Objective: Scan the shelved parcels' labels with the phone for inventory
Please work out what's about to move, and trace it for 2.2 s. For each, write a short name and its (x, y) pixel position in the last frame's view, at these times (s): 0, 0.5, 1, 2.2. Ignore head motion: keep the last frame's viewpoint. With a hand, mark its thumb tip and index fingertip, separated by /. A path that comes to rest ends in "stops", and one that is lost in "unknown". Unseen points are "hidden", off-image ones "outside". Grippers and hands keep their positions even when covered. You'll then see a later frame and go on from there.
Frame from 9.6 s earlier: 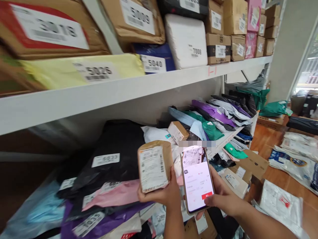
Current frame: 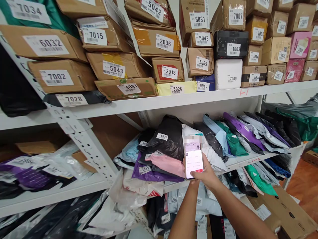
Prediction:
smartphone: (194, 159) (194, 160) (215, 171) hidden
right hand: (187, 175)/(194, 153) (188, 176)/(195, 154) (215, 189)/(213, 159) unknown

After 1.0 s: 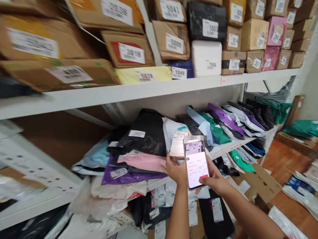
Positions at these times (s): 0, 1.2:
small cardboard box with white label: (178, 146) outside
left hand: (184, 154)/(172, 152) outside

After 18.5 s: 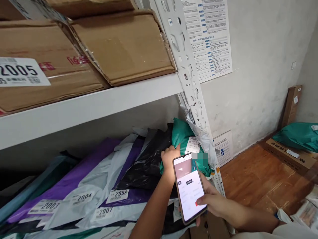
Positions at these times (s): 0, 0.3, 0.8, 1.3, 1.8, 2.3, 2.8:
smartphone: (189, 188) (190, 168) (190, 163) (191, 164) (196, 171) (244, 185) (231, 205)
green plastic mailer bag: (186, 141) (182, 137) (179, 136) (179, 136) (180, 134) (187, 146) (185, 155)
left hand: (177, 151)/(180, 148) (173, 151)/(175, 144) (173, 152)/(173, 142) (173, 151)/(173, 143) (187, 146)/(190, 140) (202, 153)/(196, 142) (200, 224)/(203, 209)
right hand: (193, 211)/(184, 172) (190, 183)/(190, 155) (190, 176)/(192, 152) (191, 179)/(192, 150) (200, 195)/(195, 156) (253, 204)/(243, 173) (236, 221)/(231, 195)

